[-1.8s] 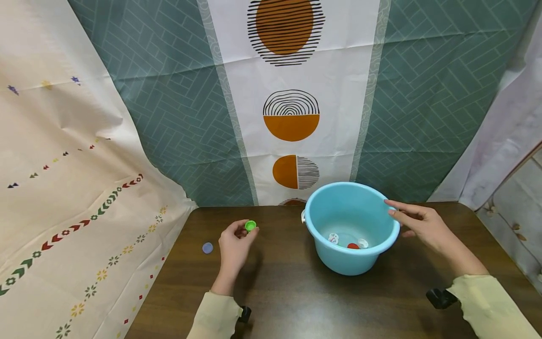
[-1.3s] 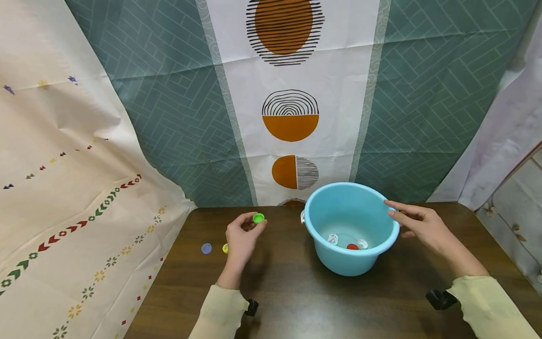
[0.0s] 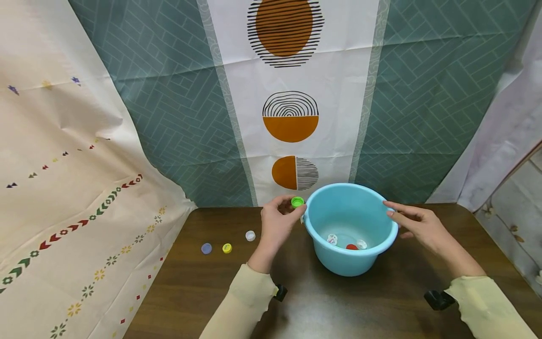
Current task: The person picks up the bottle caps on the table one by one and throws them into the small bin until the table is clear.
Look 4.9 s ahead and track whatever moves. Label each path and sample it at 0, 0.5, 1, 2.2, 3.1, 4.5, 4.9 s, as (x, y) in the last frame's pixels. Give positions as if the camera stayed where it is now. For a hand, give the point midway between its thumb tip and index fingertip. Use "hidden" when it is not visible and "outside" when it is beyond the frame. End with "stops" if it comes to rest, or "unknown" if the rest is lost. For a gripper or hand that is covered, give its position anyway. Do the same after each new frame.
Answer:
green bottle cap: (297, 202) (316, 200) (330, 200) hidden (336, 245) stops
left hand: (299, 203) (318, 201) (332, 200) (344, 195) (327, 195) (257, 216) (251, 226)

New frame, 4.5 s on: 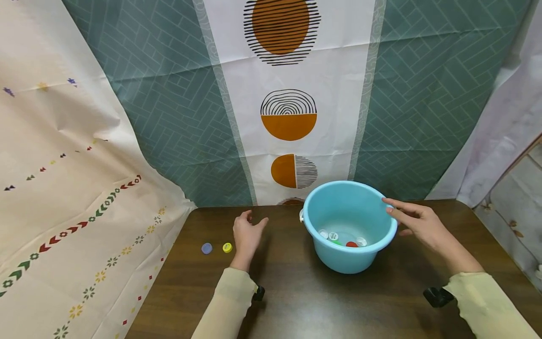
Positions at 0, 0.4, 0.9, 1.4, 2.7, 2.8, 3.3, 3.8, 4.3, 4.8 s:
white bottle cap: hidden hidden (252, 233) (254, 234) (258, 227) (258, 225) (261, 213) (266, 206) (273, 203) (281, 199)
left hand: (257, 215) (251, 225) (253, 234) (252, 237) (256, 228) (257, 225) (261, 213) (267, 207) (273, 204) (282, 199)

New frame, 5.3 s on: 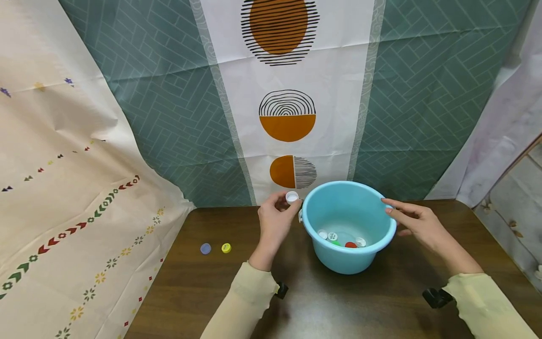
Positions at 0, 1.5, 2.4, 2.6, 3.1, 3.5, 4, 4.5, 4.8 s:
white bottle cap: (291, 197) (335, 200) hidden hidden hidden hidden hidden hidden hidden
left hand: (293, 198) (337, 202) (342, 197) (342, 198) (332, 197) (302, 192) (257, 206) (231, 225) (225, 235)

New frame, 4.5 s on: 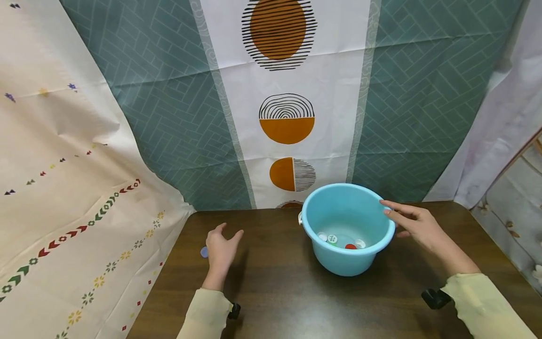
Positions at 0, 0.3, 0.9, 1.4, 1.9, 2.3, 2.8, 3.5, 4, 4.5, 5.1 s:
yellow bottle cap: (226, 250) (226, 249) (227, 249) (227, 249) (228, 250) (230, 251) (234, 246) (244, 230) (251, 221) (259, 216) (267, 210)
left hand: (231, 227) (225, 237) (224, 246) (224, 250) (225, 255) (227, 254) (233, 248) (244, 231) (252, 221) (260, 217) (269, 210)

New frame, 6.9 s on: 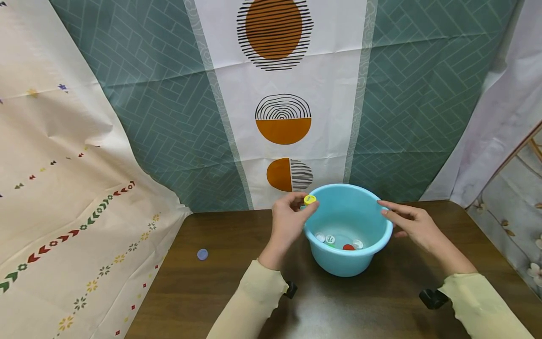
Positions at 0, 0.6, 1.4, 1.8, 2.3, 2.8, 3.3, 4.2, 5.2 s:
yellow bottle cap: (310, 200) (323, 198) (332, 203) (362, 248) stops
left hand: (312, 200) (326, 198) (336, 197) (336, 196) (314, 195) (282, 201) (247, 212) (208, 233) (198, 257)

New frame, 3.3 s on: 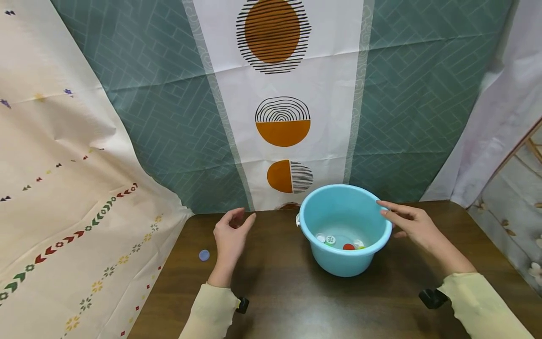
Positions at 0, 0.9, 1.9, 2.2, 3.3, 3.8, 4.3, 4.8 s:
blue bottle cap: (204, 255) hidden (205, 252) (205, 253) (213, 245) (217, 236) (223, 226) (235, 216)
left hand: (248, 212) (209, 234) (200, 258) (200, 260) (211, 245) (217, 236) (224, 225) (236, 215)

